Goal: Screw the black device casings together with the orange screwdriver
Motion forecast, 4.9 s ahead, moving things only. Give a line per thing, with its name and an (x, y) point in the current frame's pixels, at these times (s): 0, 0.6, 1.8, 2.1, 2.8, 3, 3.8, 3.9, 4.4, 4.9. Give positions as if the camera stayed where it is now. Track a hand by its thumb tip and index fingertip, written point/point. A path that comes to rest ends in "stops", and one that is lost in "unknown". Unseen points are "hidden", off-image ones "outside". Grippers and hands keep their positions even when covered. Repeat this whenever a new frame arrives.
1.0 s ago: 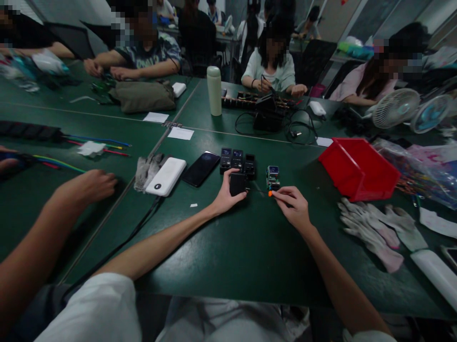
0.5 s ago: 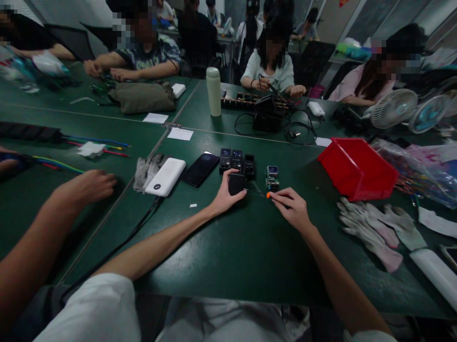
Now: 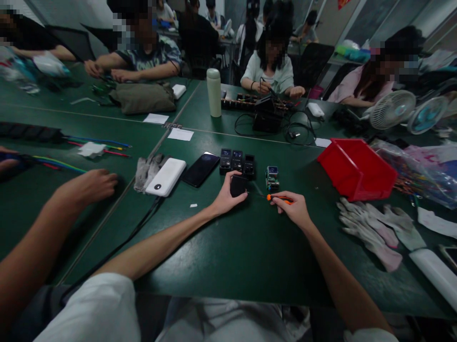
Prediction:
right hand: (274, 199)/(271, 197) (274, 196)/(277, 191) (278, 195)/(282, 189) (278, 193)/(279, 195) stops

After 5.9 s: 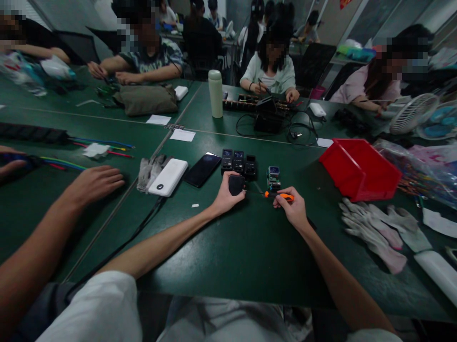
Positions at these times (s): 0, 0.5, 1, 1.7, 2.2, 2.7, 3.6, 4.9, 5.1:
orange and black screwdriver: (276, 195) (275, 196) (275, 196) (275, 197) (275, 198) (274, 199) (274, 201) stops
right hand: (277, 196)/(279, 194) (276, 198)/(279, 194) (276, 195)/(277, 197) (276, 195)/(274, 200) (273, 201)/(273, 197) (270, 202)/(272, 196) (269, 201)/(269, 201) (267, 207)/(266, 202) (267, 207)/(266, 202)

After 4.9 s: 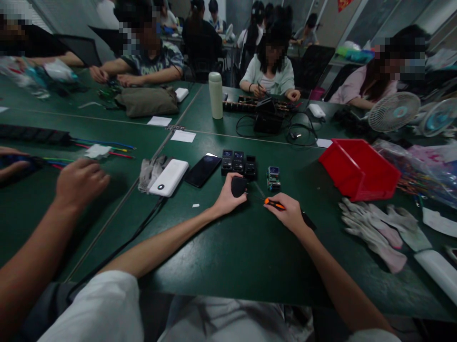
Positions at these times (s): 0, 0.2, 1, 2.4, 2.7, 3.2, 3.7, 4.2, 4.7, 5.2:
orange and black screwdriver: (273, 203) (273, 203) (274, 204) (274, 203) (274, 203) (275, 203) (268, 199) (264, 196) (276, 202) (276, 202)
black device casing: (239, 187) (239, 187) (240, 188) (240, 188) (241, 189) (240, 188) (238, 188) (241, 193) (244, 193) (245, 195)
left hand: (246, 195)/(242, 178) (247, 196)/(243, 178) (247, 197)/(244, 179) (248, 197)/(244, 180) (248, 199)/(245, 180) (248, 197)/(244, 180) (245, 189)/(239, 173) (246, 195)/(246, 177) (250, 200)/(251, 178) (252, 207)/(251, 184)
right hand: (267, 207)/(266, 202) (268, 207)/(266, 201) (268, 207)/(268, 202) (267, 205)/(267, 203) (267, 204)/(269, 208) (267, 203)/(269, 205) (267, 202)/(266, 198) (259, 193)/(254, 186) (251, 195)/(250, 184) (245, 202)/(251, 188)

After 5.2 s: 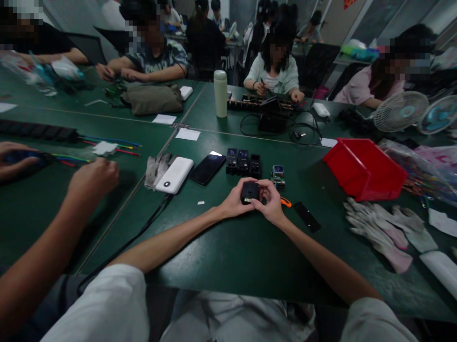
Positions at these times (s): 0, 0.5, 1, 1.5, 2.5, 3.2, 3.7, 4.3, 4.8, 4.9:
right hand: (251, 200)/(257, 185) (254, 201)/(257, 186) (255, 200)/(258, 186) (256, 197)/(260, 182) (258, 190)/(257, 179) (253, 193)/(256, 177) (253, 194)/(258, 181) (251, 201)/(258, 184) stops

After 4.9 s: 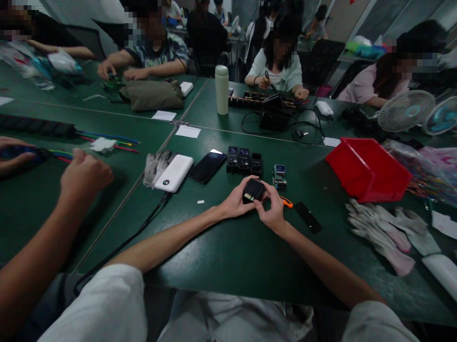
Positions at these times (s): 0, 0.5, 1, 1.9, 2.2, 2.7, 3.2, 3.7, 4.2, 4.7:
black device casing: (253, 192) (252, 192) (252, 188) (252, 185) (254, 183) (247, 186) (245, 184) (246, 187) stops
left hand: (260, 205)/(259, 178) (258, 203)/(253, 182) (258, 199)/(256, 177) (255, 193)/(254, 177) (254, 192)/(256, 172) (253, 187)/(248, 165) (248, 181)/(245, 163) (247, 179)/(247, 166) (254, 186)/(249, 167) (258, 195)/(253, 173)
right hand: (254, 201)/(261, 182) (256, 199)/(259, 179) (259, 195)/(261, 176) (260, 194)/(262, 175) (264, 188)/(262, 174) (272, 192)/(270, 186) (277, 201)/(276, 197) (279, 202)/(276, 199) (281, 202)/(278, 198) (288, 193)/(284, 200)

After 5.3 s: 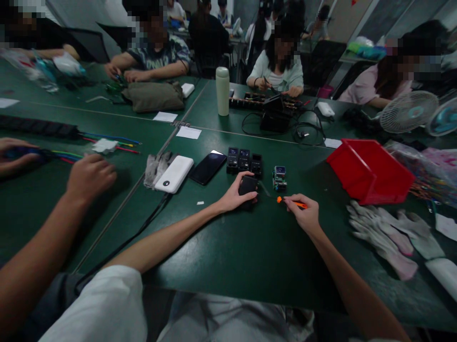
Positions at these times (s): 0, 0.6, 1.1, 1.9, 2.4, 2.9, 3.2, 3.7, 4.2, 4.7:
left hand: (257, 195)/(253, 175) (257, 194)/(252, 175) (256, 192)/(252, 174) (256, 191)/(251, 174) (256, 192)/(251, 174) (257, 192)/(251, 174) (257, 192)/(251, 174) (256, 190)/(250, 173) (255, 190)/(249, 173) (251, 184)/(249, 174)
right hand: (286, 201)/(284, 200) (288, 196)/(286, 202) (287, 203)/(287, 198) (285, 203)/(286, 198) (288, 196)/(285, 198) (290, 195)/(285, 189) (288, 196)/(289, 193) (287, 196)/(284, 194) (287, 200)/(291, 200) (288, 200)/(293, 198)

